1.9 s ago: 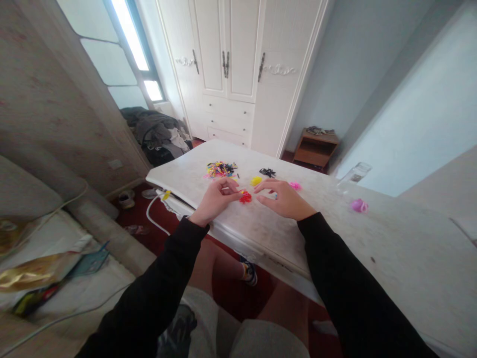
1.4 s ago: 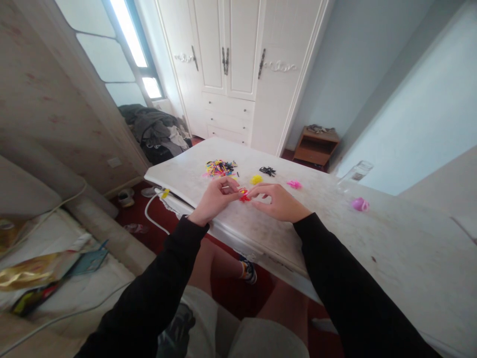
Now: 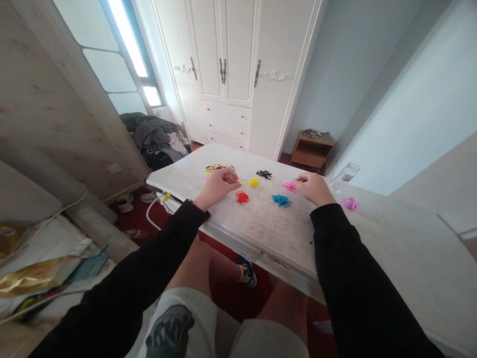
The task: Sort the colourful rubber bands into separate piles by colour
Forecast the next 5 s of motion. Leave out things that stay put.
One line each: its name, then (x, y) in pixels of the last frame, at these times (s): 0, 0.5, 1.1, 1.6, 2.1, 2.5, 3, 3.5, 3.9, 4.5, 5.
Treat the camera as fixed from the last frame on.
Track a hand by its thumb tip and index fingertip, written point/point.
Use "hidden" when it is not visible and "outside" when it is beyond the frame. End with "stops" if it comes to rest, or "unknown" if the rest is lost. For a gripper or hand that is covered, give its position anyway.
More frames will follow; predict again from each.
left hand: (243, 186)/(237, 183) (249, 183)/(245, 178) (225, 188)/(228, 184) (221, 184)/(222, 182) (217, 177)/(218, 179) (215, 179)/(219, 177) (219, 180)/(221, 177) (235, 179)/(238, 181) (238, 176)/(241, 180) (263, 169)/(264, 167) (256, 185)/(253, 175)
right hand: (296, 183)/(293, 185) (295, 182)/(292, 184) (292, 184)/(291, 187) (290, 185)/(289, 188) (287, 185)/(288, 188) (287, 186)/(288, 189) (287, 186)/(287, 188) (287, 185)/(287, 188) (286, 184)/(285, 186) (288, 185)/(285, 187) (279, 186)/(276, 188)

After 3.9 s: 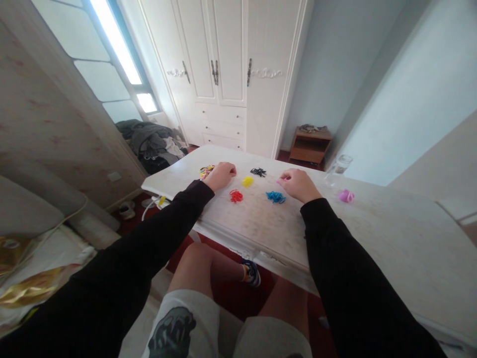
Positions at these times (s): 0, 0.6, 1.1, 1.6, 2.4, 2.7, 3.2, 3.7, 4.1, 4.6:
red rubber band: hidden hidden hidden hidden hidden hidden hidden hidden (253, 184) (243, 192)
left hand: (232, 175)/(235, 179) (256, 166)/(257, 164) (248, 182)/(245, 173) (246, 183)/(244, 176) (248, 184)/(242, 180) (249, 184)/(243, 180) (247, 182)/(241, 182) (242, 183)/(244, 184) stops
right hand: (280, 180)/(279, 182) (281, 180)/(279, 183) (272, 182)/(270, 184) (252, 191)/(246, 188) (252, 189)/(243, 185) (252, 189)/(244, 183) (253, 187)/(245, 182) (257, 184)/(250, 181) (256, 186)/(250, 185) (248, 195)/(242, 196)

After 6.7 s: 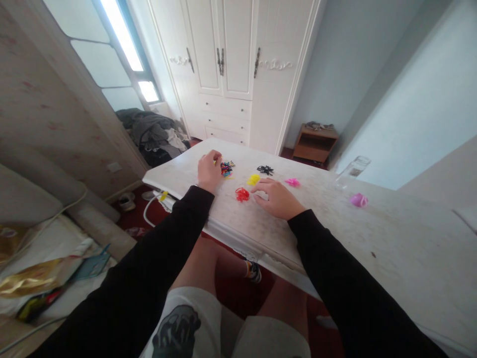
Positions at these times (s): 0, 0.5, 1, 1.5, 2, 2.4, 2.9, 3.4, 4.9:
pink rubber band: hidden hidden hidden (247, 174) (247, 175) (251, 177) (286, 174) (297, 177) hidden
left hand: (220, 160)/(223, 158) (221, 157)/(224, 158) (244, 168)/(243, 169) (249, 176)/(247, 177) (249, 176)/(247, 176) (248, 175)/(247, 176) (247, 174)/(245, 175) (247, 175)/(246, 175) (248, 181)/(248, 176)
right hand: (255, 196)/(250, 197) (256, 196)/(251, 199) (260, 191)/(251, 183) (254, 196)/(243, 179) (255, 194)/(244, 178) (256, 191)/(248, 180) (285, 176)/(282, 174) (297, 179)/(296, 182) (266, 186)/(261, 177)

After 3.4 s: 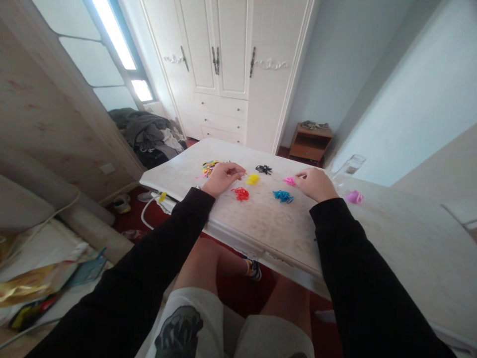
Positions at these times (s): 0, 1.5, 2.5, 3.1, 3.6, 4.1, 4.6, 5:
black rubber band: hidden hidden hidden (245, 182) (270, 163) hidden hidden hidden
left hand: (245, 174)/(245, 175) (247, 180)/(246, 175) (251, 183)/(242, 181) (249, 183)/(243, 182) (248, 176)/(246, 177) (246, 168)/(246, 173) (244, 169)/(244, 175) (235, 166)/(236, 171)
right hand: (295, 178)/(294, 180) (264, 185)/(259, 176) (268, 186)/(262, 180) (252, 199)/(240, 188) (271, 178)/(266, 168) (268, 184)/(265, 174) (265, 181)/(266, 170) (267, 183)/(267, 176)

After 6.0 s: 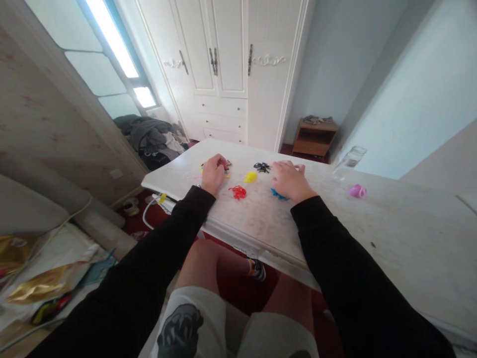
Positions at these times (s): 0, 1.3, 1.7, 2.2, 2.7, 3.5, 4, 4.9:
left hand: (222, 170)/(227, 166) (223, 173)/(224, 169) (221, 174)/(223, 170) (222, 175)/(224, 170) (226, 171)/(225, 167) (236, 171)/(235, 167) (245, 175)/(239, 166) (244, 177)/(238, 166)
right hand: (275, 177)/(269, 169) (276, 182)/(273, 175) (275, 183)/(272, 177) (274, 185)/(272, 179) (274, 186)/(271, 180) (270, 180)/(267, 176) (249, 193)/(240, 182) (294, 172)/(292, 176)

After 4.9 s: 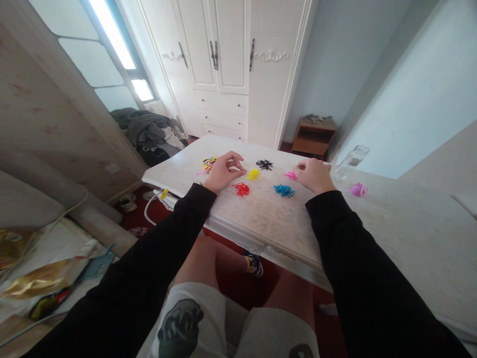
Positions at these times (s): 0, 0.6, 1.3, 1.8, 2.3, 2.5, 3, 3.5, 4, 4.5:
blue rubber band: hidden hidden (247, 176) (281, 180) hidden hidden hidden hidden hidden hidden
left hand: (247, 173)/(241, 162) (248, 174)/(242, 163) (249, 177)/(244, 166) (248, 175)/(243, 166) (247, 176)/(243, 165) (247, 175)/(243, 165) (248, 172)/(244, 166) (242, 167)/(242, 163) (221, 168)/(223, 162) (223, 171)/(224, 165)
right hand: (297, 170)/(294, 174) (271, 173)/(266, 173) (254, 187)/(247, 182) (284, 169)/(287, 182) (283, 174)/(292, 188) (284, 167)/(289, 180) (283, 170)/(289, 183) stops

